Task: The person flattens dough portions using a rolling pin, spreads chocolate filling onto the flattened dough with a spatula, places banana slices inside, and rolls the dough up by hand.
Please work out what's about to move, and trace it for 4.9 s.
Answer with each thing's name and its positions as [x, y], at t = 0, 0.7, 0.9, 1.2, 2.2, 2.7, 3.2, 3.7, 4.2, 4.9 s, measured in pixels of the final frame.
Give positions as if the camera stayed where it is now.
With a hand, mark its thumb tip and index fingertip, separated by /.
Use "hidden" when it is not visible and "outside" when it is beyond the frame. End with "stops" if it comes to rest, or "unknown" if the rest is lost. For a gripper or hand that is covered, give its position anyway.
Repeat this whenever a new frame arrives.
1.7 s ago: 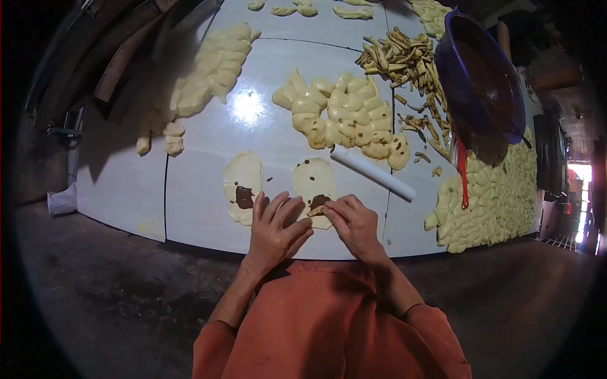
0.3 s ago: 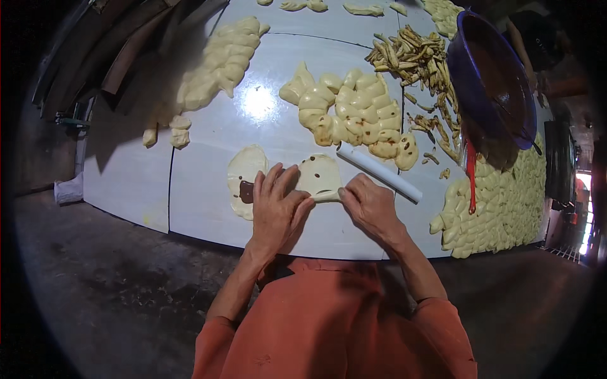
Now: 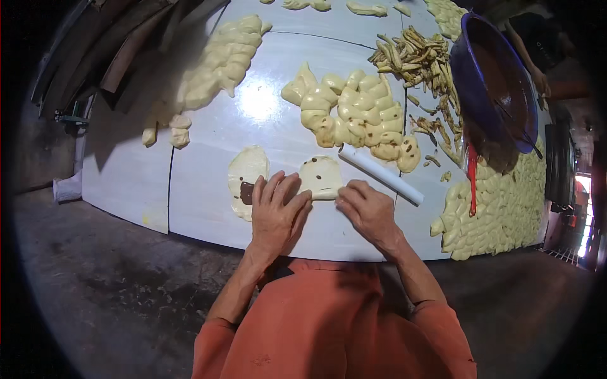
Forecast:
dough sheet with chocolate filling: [321, 181] [320, 178] [319, 178] [320, 177] [320, 162] [324, 159] [343, 208] stops
banana slice: hidden hidden hidden hidden hidden hidden hidden [434, 130] [442, 121] [437, 117]
left hand: [305, 202]/[304, 191] [322, 200]/[305, 155] [321, 200]/[305, 153] [307, 196]/[311, 175] [300, 169]/[303, 154] [309, 169]/[310, 153] [314, 213]/[325, 194] [306, 215]/[309, 191] [305, 214]/[307, 194] [280, 214]/[276, 197]
right hand: [340, 193]/[346, 184] [333, 190]/[342, 154] [325, 193]/[332, 154] [336, 198]/[337, 178] [335, 167]/[334, 150] [330, 170]/[332, 154] [350, 214]/[352, 199] [437, 136]/[439, 136] [445, 126]/[448, 121] [445, 122]/[439, 120]

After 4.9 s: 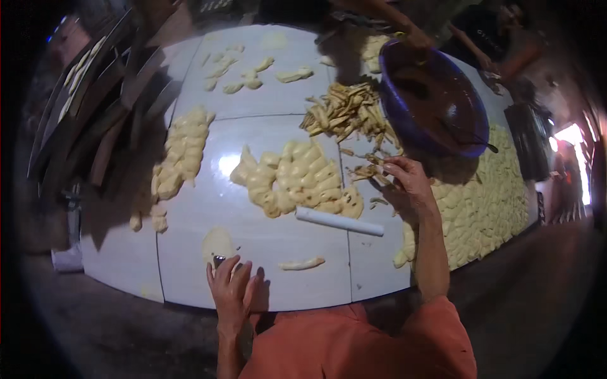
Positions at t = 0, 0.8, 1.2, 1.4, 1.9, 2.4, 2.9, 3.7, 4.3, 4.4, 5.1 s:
dough sheet with chocolate filling: [217, 250] [217, 250] [217, 250] [217, 250] [221, 255] [221, 251] [223, 250] [223, 246] [218, 243] [219, 240] [217, 235]
banana slice: [377, 161] [230, 265] [234, 267] [234, 266] [232, 267] hidden hidden hidden hidden hidden hidden
left hand: [254, 277]/[247, 264] [221, 272]/[216, 260] [225, 270]/[223, 262] [229, 282]/[224, 272] [227, 277]/[223, 271] [215, 260]/[211, 255] [221, 264]/[215, 258] [221, 261]/[213, 237] [217, 254]/[211, 238] [214, 250]/[209, 240] [212, 243]/[210, 231]
right hand: [385, 164]/[382, 163] [240, 266]/[238, 258] [247, 273]/[244, 265] [246, 280]/[243, 271] [244, 281]/[241, 271] [249, 261]/[244, 255] [245, 261]/[247, 256] [243, 255]/[239, 238] [240, 253]/[237, 243] [242, 247]/[241, 238] [239, 242]/[233, 228]

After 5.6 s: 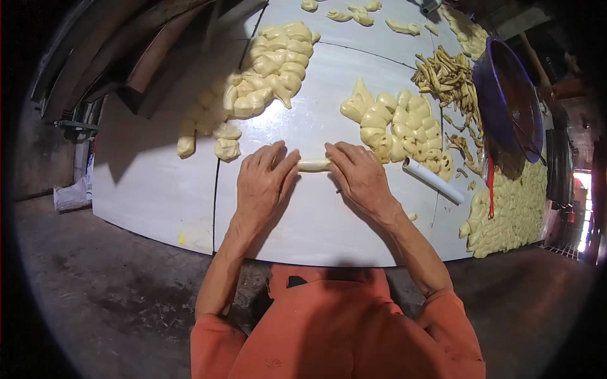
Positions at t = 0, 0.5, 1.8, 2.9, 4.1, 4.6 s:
dough sheet with chocolate filling: [412, 217] [412, 217] [365, 179] [86, 22] hidden hidden
dough sheet with chocolate filling: [314, 165] [346, 172] [351, 159] [96, 24] hidden hidden
left hand: [295, 172]/[296, 153] [327, 179]/[326, 168] [330, 178]/[329, 156] [90, 35]/[82, 37] [147, 243]/[136, 231] [185, 200]/[174, 179]
right hand: [330, 168]/[329, 150] [365, 174]/[362, 162] [378, 170]/[369, 144] [98, 10]/[110, 1] [243, 258]/[234, 223] [260, 252]/[261, 206]

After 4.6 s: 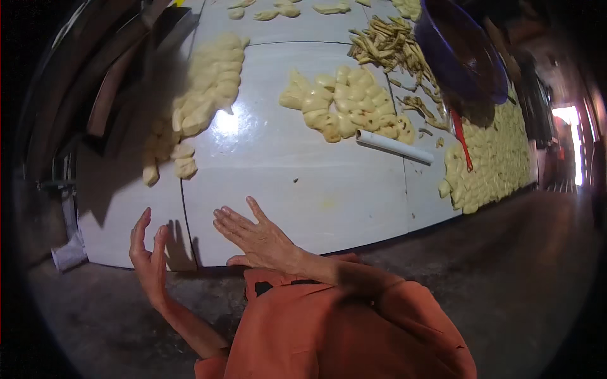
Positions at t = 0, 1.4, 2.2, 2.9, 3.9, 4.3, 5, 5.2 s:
white rolling pin: [396, 147] [396, 147] [396, 147] [396, 147] [372, 163] [323, 216] [258, 179] [243, 162]
pale dough portion: [186, 168] [262, 204] [266, 209] [259, 203] stops
left hand: [157, 228]/[145, 212] [189, 175]/[185, 145] [278, 246]/[261, 210] [265, 241]/[246, 206] [356, 185]/[366, 150] [312, 226]/[298, 219] [238, 160]/[224, 133] [236, 134]/[220, 107]
right hand: [239, 261]/[228, 217] [267, 217]/[265, 192] [280, 245]/[282, 203] [402, 186]/[382, 145] [374, 173]/[379, 154] [333, 221]/[338, 201] [268, 149]/[271, 119] [256, 153]/[252, 117]

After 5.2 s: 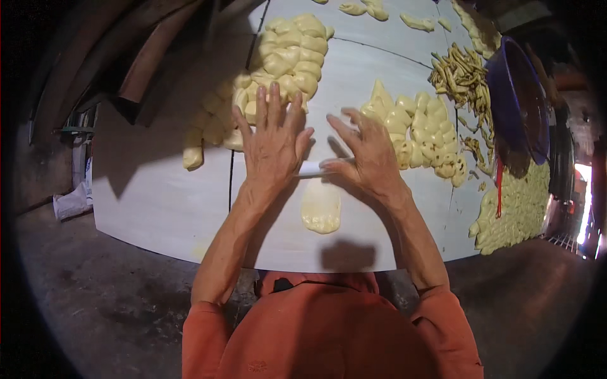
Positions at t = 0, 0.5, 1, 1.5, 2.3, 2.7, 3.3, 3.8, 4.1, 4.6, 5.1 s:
white rolling pin: [317, 168] [325, 221] [322, 236] [322, 181] [328, 240] [336, 231] [403, 178] stops
pale dough portion: [233, 140] [233, 140] [233, 140] [233, 140] [233, 140] [233, 140] [233, 140] [291, 182] [393, 222] [381, 218] [391, 218]
left hand: [311, 133]/[300, 99] [312, 213]/[305, 181] [313, 240]/[296, 213] [297, 131]/[285, 101] [318, 249]/[312, 217] [300, 222]/[284, 188] [237, 186]/[222, 159] [221, 153]/[213, 130] [313, 222]/[315, 193] [377, 257]/[373, 220] [386, 253]/[384, 223]
right hand: [331, 161]/[336, 122] [336, 228]/[335, 201] [335, 235]/[332, 210] [339, 134]/[350, 106] [340, 248]/[338, 230] [363, 231]/[367, 209] [350, 183]/[358, 159] [303, 186]/[301, 174] [389, 238]/[390, 218] [386, 253]/[392, 214] [410, 193]/[417, 174]

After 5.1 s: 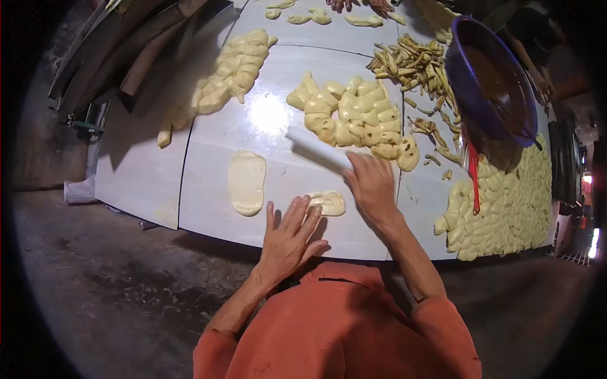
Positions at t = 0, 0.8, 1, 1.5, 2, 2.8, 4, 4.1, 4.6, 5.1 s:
white rolling pin: [335, 157] [326, 168] [334, 183] [327, 231] [326, 196] [372, 174] [369, 169] stops
red spatula: [474, 172] [474, 172] [474, 172] [474, 172] [474, 172] [474, 172] [487, 174] [503, 170] [489, 110] [495, 108]
left hand: [323, 240]/[314, 204] [317, 143]/[306, 112] [319, 168]/[312, 131] [316, 235]/[309, 204] [308, 180]/[296, 152] [328, 195]/[320, 161] [311, 221]/[292, 188] [308, 225]/[290, 198] [310, 245]/[310, 226] [316, 247]/[318, 230]
right hand: [345, 176]/[348, 154] [338, 178]/[341, 150] [344, 195]/[347, 173] [341, 238]/[339, 215] [339, 180]/[347, 152] [358, 191]/[364, 164] [480, 182]/[483, 179] [497, 181]/[498, 176] [483, 108]/[485, 106] [491, 108]/[490, 116]

